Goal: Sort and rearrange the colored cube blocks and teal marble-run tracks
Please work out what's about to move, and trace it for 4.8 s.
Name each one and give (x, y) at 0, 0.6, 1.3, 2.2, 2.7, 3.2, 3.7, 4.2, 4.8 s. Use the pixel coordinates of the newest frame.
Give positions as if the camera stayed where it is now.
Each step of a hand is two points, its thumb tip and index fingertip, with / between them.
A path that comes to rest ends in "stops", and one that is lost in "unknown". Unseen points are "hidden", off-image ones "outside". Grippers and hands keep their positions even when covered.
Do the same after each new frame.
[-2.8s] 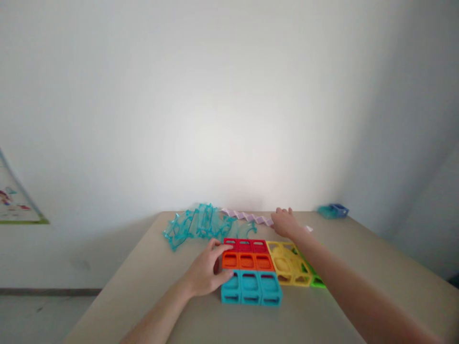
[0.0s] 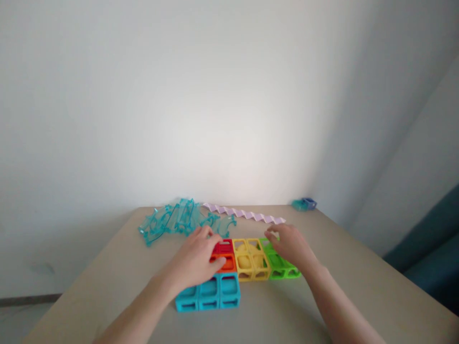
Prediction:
red cube block: hidden (195, 247) (194, 247) (214, 249) (226, 250) (226, 247) (224, 247) (211, 241) (205, 246)
red cube block: (216, 247) (210, 247) (209, 247) (223, 257) (233, 264) (229, 258) (226, 252) (223, 247) (217, 251)
red cube block: (225, 246) (224, 245) (223, 247) (234, 270) (243, 289) hidden hidden hidden hidden
orange cube block: hidden (192, 265) (190, 265) (205, 261) (213, 259) (214, 258) (212, 259) (201, 254) (196, 260)
orange cube block: hidden (209, 263) (208, 263) (214, 270) (218, 275) (217, 272) (218, 273) (214, 264) (210, 271)
orange cube block: (227, 263) hidden hidden hidden (225, 300) (222, 301) (226, 304) (230, 304) (247, 282)
blue cube block: (187, 297) (187, 285) (183, 285) hidden hidden hidden hidden (191, 281) (185, 294)
blue cube block: (209, 293) hidden hidden hidden (200, 285) (199, 285) (200, 290) (205, 289) (236, 263)
blue cube block: (229, 290) (229, 304) (226, 307) (214, 312) (205, 316) (204, 316) (208, 320) (212, 319) (229, 291)
pair of yellow cube blocks: (242, 260) (242, 260) (241, 251) (245, 291) (249, 323) (244, 326) (247, 327) (250, 326) (262, 309)
pair of yellow cube blocks: (259, 259) (259, 259) (259, 265) hidden hidden hidden hidden hidden (269, 326)
green cube block: (278, 267) (278, 269) (280, 272) (258, 277) hidden hidden hidden hidden hidden
pair of green cube blocks: (269, 246) (269, 246) (271, 249) (249, 255) (280, 251) stops
left hand: (225, 259)/(225, 246) (253, 282)/(271, 255) (246, 295)/(271, 259) unknown
right hand: (266, 234)/(266, 235) (273, 240)/(268, 243) (274, 242)/(269, 244) (252, 245)/(247, 244) (231, 312)/(220, 276) (226, 303)/(206, 281) (233, 302)/(208, 289) (243, 299)/(212, 287) (254, 275)/(247, 274)

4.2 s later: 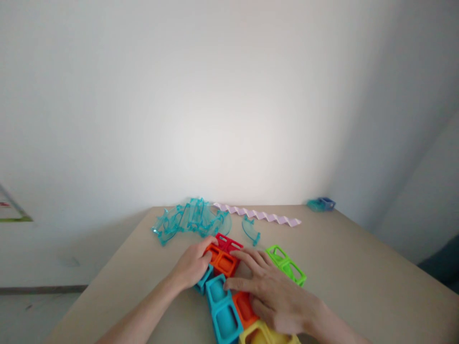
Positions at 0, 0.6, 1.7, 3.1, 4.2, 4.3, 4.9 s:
red cube block: (222, 241) (216, 246) (212, 253) (203, 255) (195, 306) (197, 306) (205, 257)
red cube block: (235, 247) (229, 252) (227, 254) (230, 250) (225, 255) stops
orange cube block: (213, 254) (208, 260) (210, 272) (203, 272) (217, 300) (218, 301) (200, 283)
orange cube block: (226, 265) (222, 272) (228, 278) (228, 270) (226, 277) stops
orange cube block: (245, 308) (261, 286) (264, 273) hidden hidden hidden hidden
blue cube block: (203, 281) (198, 293) (208, 306) (211, 305) (241, 303) (242, 303) (243, 307)
blue cube block: (218, 290) (249, 265) (252, 254) hidden hidden hidden hidden
blue cube block: (227, 322) (243, 294) (247, 276) (240, 269) (241, 276) stops
pair of yellow cube blocks: (269, 335) (280, 316) (278, 301) (276, 307) stops
left hand: (209, 253)/(220, 246) (206, 259)/(212, 255) (214, 274)/(210, 265) (207, 286)/(201, 264) (213, 290)/(203, 278) (210, 295)/(207, 281) (202, 269)/(216, 246)
right hand: (259, 304)/(225, 289) (269, 279)/(262, 277) (266, 267)/(256, 250) (229, 290)/(229, 251) (231, 302)/(220, 247) (233, 302)/(220, 250) (236, 300)/(221, 251)

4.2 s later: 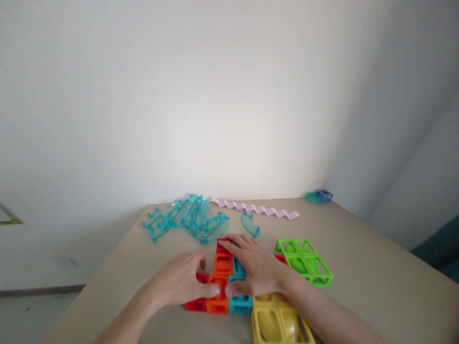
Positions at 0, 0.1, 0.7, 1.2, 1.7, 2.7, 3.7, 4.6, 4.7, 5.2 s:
red cube block: (195, 301) (197, 302) (204, 252) (196, 258) (196, 247) (258, 245) (257, 250) stops
orange cube block: (217, 294) (218, 295) (200, 279) (183, 278) (185, 269) (212, 293) (222, 302) (217, 310) stops
pair of yellow cube blocks: (283, 325) (283, 325) (283, 325) (283, 325) (283, 325) (283, 325) (284, 331) (252, 310) (223, 276) (200, 261)
left hand: (213, 285)/(203, 273) (210, 290)/(207, 276) (201, 265)/(215, 241) (186, 263)/(210, 250) (195, 255)/(202, 230) (218, 277)/(226, 257) (235, 298)/(240, 268) (234, 324)/(236, 253) (211, 287)/(221, 238) (203, 247)/(209, 237)
right hand: (231, 296)/(219, 242) (233, 296)/(219, 245) (236, 293)/(220, 246) (234, 297)/(219, 247) (232, 257)/(228, 232) (260, 251)/(255, 241) (276, 282)/(282, 260) (253, 335)/(252, 250) (235, 312)/(233, 238) (232, 254)/(229, 225)

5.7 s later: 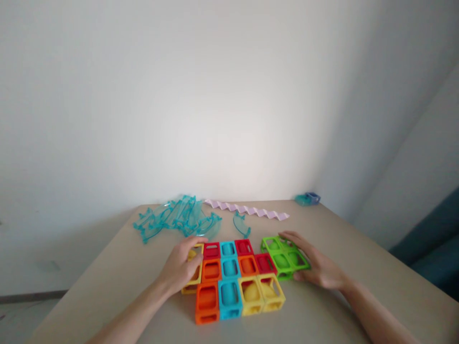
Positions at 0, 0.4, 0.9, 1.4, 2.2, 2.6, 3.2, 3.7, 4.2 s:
red cube block: (265, 264) (261, 262) (267, 274) (264, 278) (260, 279) stops
orange cube block: (207, 303) (202, 302) (196, 308) (198, 326) (197, 330) stops
orange cube block: (212, 270) (207, 268) (206, 275) (202, 272) stops
orange cube block: (247, 266) (242, 264) (245, 278) hidden hidden hidden hidden hidden hidden
blue cube block: (230, 298) (227, 297) (222, 309) (219, 326) (207, 318) stops
blue cube block: (228, 248) (224, 248) (228, 256) (224, 253) (219, 254) stops
blue cube block: (229, 268) (225, 267) (226, 276) hidden hidden hidden hidden hidden hidden
pair of yellow cube blocks: (262, 293) (256, 293) (258, 314) (260, 312) (255, 310) stops
pair of yellow cube blocks: (193, 268) (192, 263) (192, 266) (185, 267) stops
green cube block: (283, 265) (278, 264) (285, 268) (281, 275) (257, 259) (257, 259) (257, 259) (258, 259) (254, 255)
green cube block: (298, 261) (294, 262) (301, 260) (298, 269) (276, 262) (276, 261) (276, 261) (276, 262) (280, 248)
pair of green cube blocks: (278, 244) (277, 243) (278, 246) (275, 251) (260, 243) (261, 243) (261, 242) (261, 242) (272, 231)
left hand: (202, 252)/(209, 243) (208, 268)/(217, 250) (209, 274)/(220, 255) (269, 332)/(276, 280) (263, 338)/(270, 285) (267, 338)/(268, 284) (267, 338)/(268, 284) (269, 338)/(269, 284) (264, 316)/(263, 271)
right hand: (295, 276)/(282, 235) (289, 279)/(278, 240) (299, 274)/(281, 246) (294, 289)/(277, 251) (272, 275)/(262, 242) (271, 274)/(264, 242) (271, 273)/(265, 242) (271, 272)/(266, 242) (277, 253)/(279, 231)

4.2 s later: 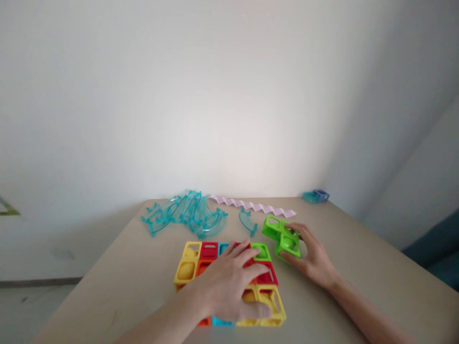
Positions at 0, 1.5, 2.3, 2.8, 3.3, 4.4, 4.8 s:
red cube block: (209, 250) (209, 250) (209, 250) (209, 250) (209, 250) (208, 250) (188, 238)
orange cube block: (204, 321) hidden hidden hidden hidden (198, 303) (201, 275)
orange cube block: (204, 268) (204, 268) (204, 268) (204, 268) (204, 268) (205, 271) (194, 254)
blue cube block: (222, 321) (222, 321) (222, 321) (222, 321) (222, 321) (220, 302) (231, 291)
blue cube block: (224, 248) (224, 248) (224, 248) (224, 248) (224, 248) (225, 249) (238, 245)
blue cube block: hidden (226, 271) (226, 271) (226, 271) (226, 271) (224, 271) (235, 264)
pair of yellow cube blocks: (188, 265) (188, 265) (188, 265) (188, 265) (188, 265) (188, 268) (177, 259)
green cube block: (288, 246) (160, 291) (156, 307) (163, 313) (172, 306) (174, 303) (181, 291)
pair of green cube blocks: (280, 228) (158, 252) (162, 250) (166, 252) (170, 263) hidden hidden
left hand: (271, 312)/(270, 268) (154, 261)/(152, 251) (164, 245)/(155, 246) (170, 257)/(165, 249) (179, 257)/(184, 238) (178, 298)/(202, 269) (179, 278)/(187, 256)
right hand: (284, 250)/(286, 228) (171, 300)/(173, 299) (154, 336)/(169, 327) (158, 338)/(171, 329) (168, 317)/(174, 313) (243, 321)/(219, 253) (251, 316)/(236, 250)

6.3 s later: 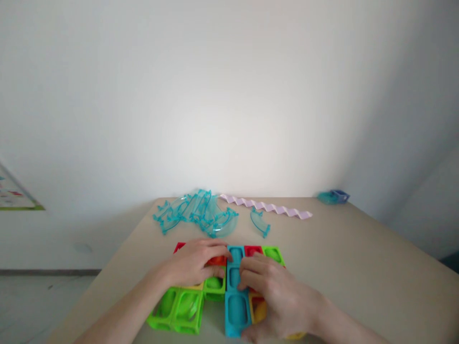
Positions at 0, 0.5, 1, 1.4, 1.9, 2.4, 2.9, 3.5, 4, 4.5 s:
orange cube block: (218, 260) (219, 255) (219, 255) (219, 255) (219, 255) hidden hidden (214, 250) (216, 252) hidden
orange cube block: hidden hidden hidden hidden (201, 254) (203, 249) (198, 243) (191, 225) (190, 226) (199, 256)
blue cube block: (237, 313) (226, 307) (219, 315) (220, 313) (221, 310) stops
pair of yellow cube blocks: (269, 312) (286, 304) (249, 333) (246, 308) (259, 306) stops
left hand: (228, 273)/(236, 261) (232, 269)/(234, 258) (222, 309)/(234, 257) (225, 298)/(235, 251) (189, 248)/(184, 255) (198, 253)/(203, 242) (197, 247)/(198, 239) (188, 224)/(192, 222) (187, 227)/(189, 223) (188, 260)/(201, 250)
right hand: (249, 343)/(243, 302) (224, 322)/(234, 332) outside/(212, 303) (230, 324)/(219, 268) (255, 242)/(247, 239) (202, 251)/(206, 255) (208, 252)/(201, 230) (203, 256)/(198, 244) (215, 249)/(210, 239) unknown

